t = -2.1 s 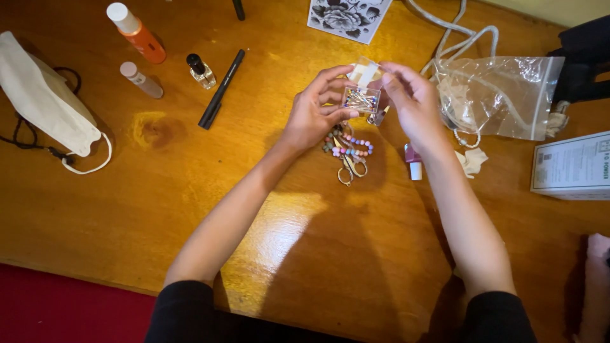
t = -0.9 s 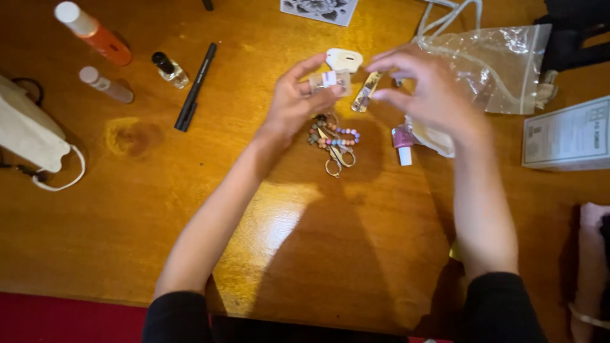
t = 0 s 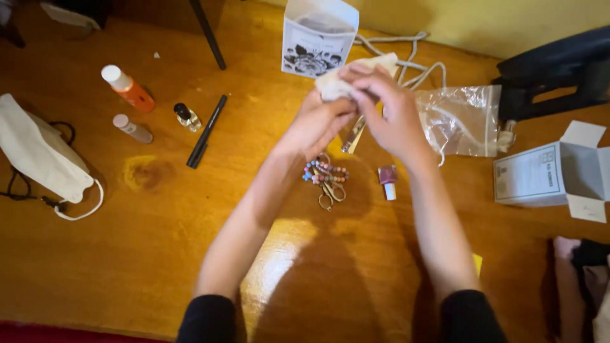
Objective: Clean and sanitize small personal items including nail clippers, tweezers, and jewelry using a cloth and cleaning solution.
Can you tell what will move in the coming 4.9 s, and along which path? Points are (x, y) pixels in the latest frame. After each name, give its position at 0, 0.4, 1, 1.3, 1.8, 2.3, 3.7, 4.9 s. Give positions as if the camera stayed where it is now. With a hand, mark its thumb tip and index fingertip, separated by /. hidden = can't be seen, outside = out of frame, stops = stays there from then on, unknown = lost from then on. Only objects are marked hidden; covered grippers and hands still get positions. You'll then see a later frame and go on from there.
small clear plastic box of pins: (343, 88) (354, 68) (351, 70) (349, 71) (346, 73) hidden (165, 151) (165, 151)
white cleaning wipe: (351, 78) (385, 59) (328, 68) (322, 60) (396, 51) (359, 85) (470, 91) (404, 53)
white cloud-shaped mini cutter: (336, 110) (336, 110) (336, 110) (336, 110) (336, 110) (336, 110) (336, 110) (361, 72)
left hand: (357, 103)/(352, 78) (342, 69)/(349, 51) (329, 66)/(335, 55) (334, 65)/(349, 59) (346, 75)/(344, 50) (368, 97)/(355, 74) (309, 140)/(306, 132) (368, 75)/(364, 51)
right hand: (357, 98)/(357, 91) (394, 69)/(395, 64) (337, 95)/(339, 71) (340, 88)/(337, 91) (402, 66)/(399, 55) (373, 87)/(380, 64) (457, 55)/(463, 58) (381, 73)/(384, 65)

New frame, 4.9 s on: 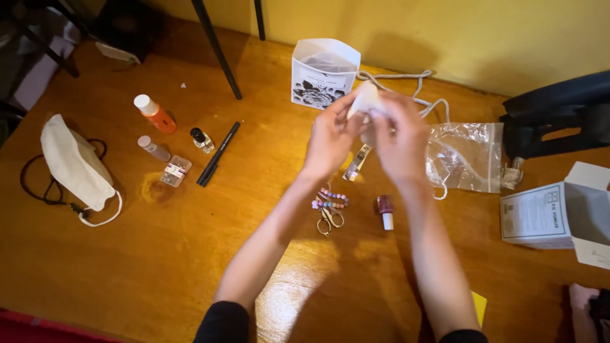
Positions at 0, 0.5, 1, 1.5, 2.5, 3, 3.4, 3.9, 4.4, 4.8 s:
white cleaning wipe: (367, 101) (425, 106) (432, 105) (414, 92) (412, 87) (401, 90) (382, 96) (389, 107) (381, 113) (374, 109)
white cloud-shaped mini cutter: (356, 109) (377, 106) (380, 112) (387, 109) (396, 110) (388, 111) (380, 108) (359, 94) (342, 104) (366, 135)
left hand: (363, 111)/(361, 90) (377, 112)/(374, 93) (380, 115)/(377, 95) (386, 121)/(382, 90) (386, 123)/(384, 99) (390, 129)/(385, 102) (373, 121)/(382, 111) (336, 90)/(347, 75) (328, 87)/(354, 74) (353, 94)/(379, 90)
right hand: (374, 110)/(377, 103) (433, 94)/(429, 91) (437, 96)/(430, 97) (426, 103)/(409, 94) (422, 97)/(399, 102) (403, 105)/(402, 79) (394, 110)/(384, 81) (404, 115)/(399, 99) (345, 129)/(338, 114) (383, 123)/(380, 97)

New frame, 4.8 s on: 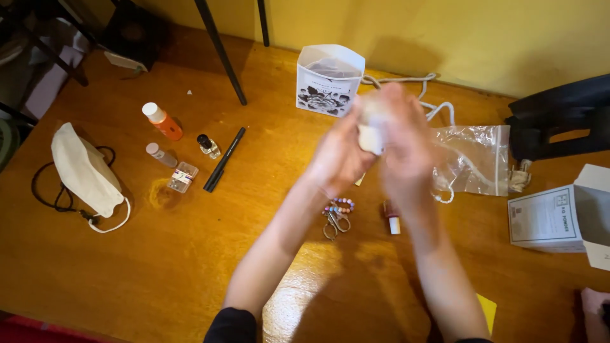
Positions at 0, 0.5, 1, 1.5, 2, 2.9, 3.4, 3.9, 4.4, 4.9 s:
white cleaning wipe: (376, 110) (355, 109) (366, 123) (399, 105) (353, 91) (374, 79) (394, 133) (388, 147) (386, 101) (390, 128)
white cloud-shaped mini cutter: (370, 136) (361, 131) (351, 125) (341, 119) hidden hidden (369, 103) (381, 109) (373, 109) (386, 108)
left hand: (356, 96)/(381, 91) (353, 91)/(382, 91) (361, 104)/(371, 80) (347, 95)/(355, 74) (325, 78)/(354, 99) (358, 114)/(362, 94) (354, 104)/(363, 79) (371, 112)/(377, 83) (371, 115)/(380, 88) (380, 109)/(393, 95)
right hand: (386, 124)/(382, 98) (359, 126)/(363, 91) (367, 135)/(379, 90) (424, 108)/(432, 107) (339, 145)/(329, 118) (363, 120)/(359, 101) (409, 112)/(391, 90) (386, 120)/(400, 93) (387, 119)/(383, 102) (383, 110)/(382, 100)

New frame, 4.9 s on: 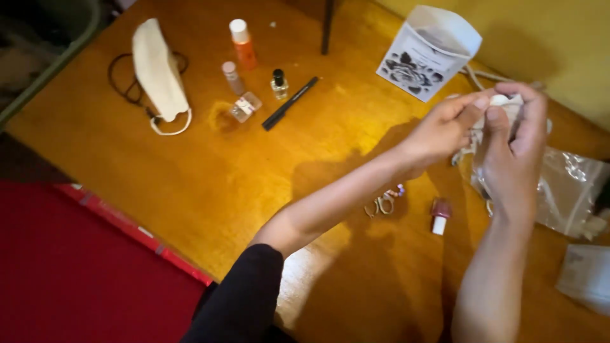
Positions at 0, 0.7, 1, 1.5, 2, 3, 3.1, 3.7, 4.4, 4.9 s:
white cleaning wipe: (496, 124) (426, 133) (487, 127) (514, 134) (418, 127) (424, 128) (422, 130) (509, 116) (518, 124) (459, 76)
white cloud-shaped mini cutter: (498, 101) (369, 114) (335, 117) (325, 122) stops
silver nail clipper: (432, 161) (432, 161) (432, 161) (432, 161) (432, 161) (432, 161) (432, 161) (432, 161) (433, 129) (425, 109)
left hand: (484, 102)/(501, 92) (424, 112)/(430, 115) (332, 97)/(337, 102) (376, 164)/(385, 165) (421, 129)/(425, 120) (415, 122)/(421, 111) (416, 118)/(421, 115) (401, 144)/(403, 117) (423, 134)/(415, 138) (428, 96)/(438, 79)
right hand: (499, 102)/(499, 91) (435, 117)/(438, 103) (516, 107)/(516, 98) (539, 113)/(542, 102) (435, 130)/(423, 108) (434, 119)/(434, 111) (432, 125)/(437, 98) (549, 111)/(554, 88) (557, 118)/(559, 88) (437, 123)/(432, 97)

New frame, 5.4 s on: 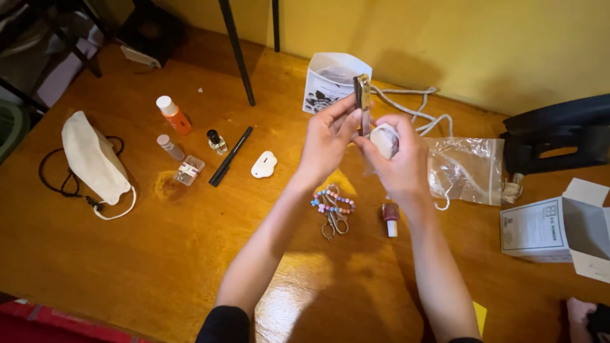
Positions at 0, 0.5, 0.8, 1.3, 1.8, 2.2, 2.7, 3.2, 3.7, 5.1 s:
white cleaning wipe: (384, 141) (414, 129) (369, 120) (395, 152) (420, 132) (427, 116) (420, 105) (423, 114) (403, 137) (342, 128)
silver nail clipper: (362, 103) (377, 121) (369, 115) (376, 117) (406, 138) (422, 115) (419, 109) (426, 111) (387, 116) hidden
left hand: (361, 113)/(361, 92) (371, 124)/(373, 108) (372, 129)/(372, 109) (364, 125)/(368, 110) (388, 144)/(395, 134) (393, 144)/(395, 131) (391, 137)/(392, 123) (392, 137)/(396, 127) (378, 120)/(377, 106) (354, 109)/(355, 90)
right hand: (361, 139)/(376, 123) (422, 123)/(430, 96) (375, 135)/(373, 97) (408, 138)/(397, 116) (419, 122)/(419, 98) (433, 109)/(429, 93) (428, 113)/(407, 106) (439, 112)/(421, 91) (382, 126)/(393, 127) (358, 143)/(347, 122)

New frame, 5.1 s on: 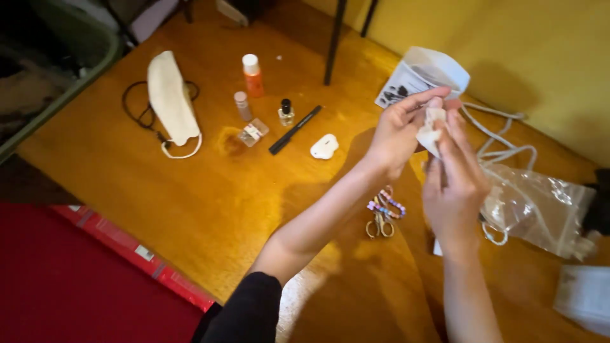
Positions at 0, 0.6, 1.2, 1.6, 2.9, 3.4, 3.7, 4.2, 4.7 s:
white cleaning wipe: (432, 130) (516, 156) (502, 161) (554, 166) (399, 174) (409, 172) (412, 171) (428, 167) (410, 164)
silver nail clipper: hidden (469, 134) (469, 141) (471, 158) (306, 184) (306, 184) (306, 184) (306, 184) hidden
left hand: (444, 113)/(452, 93) (472, 143)/(477, 119) (467, 152)/(464, 128) (477, 159)/(462, 131) (301, 37)/(309, 40) (277, 61)/(270, 43) (275, 66)/(267, 44) (277, 49)/(282, 42) (593, 231)/outside
right hand: (444, 150)/(442, 124) (494, 150)/(503, 150) (479, 160)/(486, 147) (531, 161)/(538, 148) (394, 181)/(393, 164) (407, 182)/(404, 164) (414, 184)/(411, 163) (428, 178)/(429, 163) (421, 178)/(421, 165)

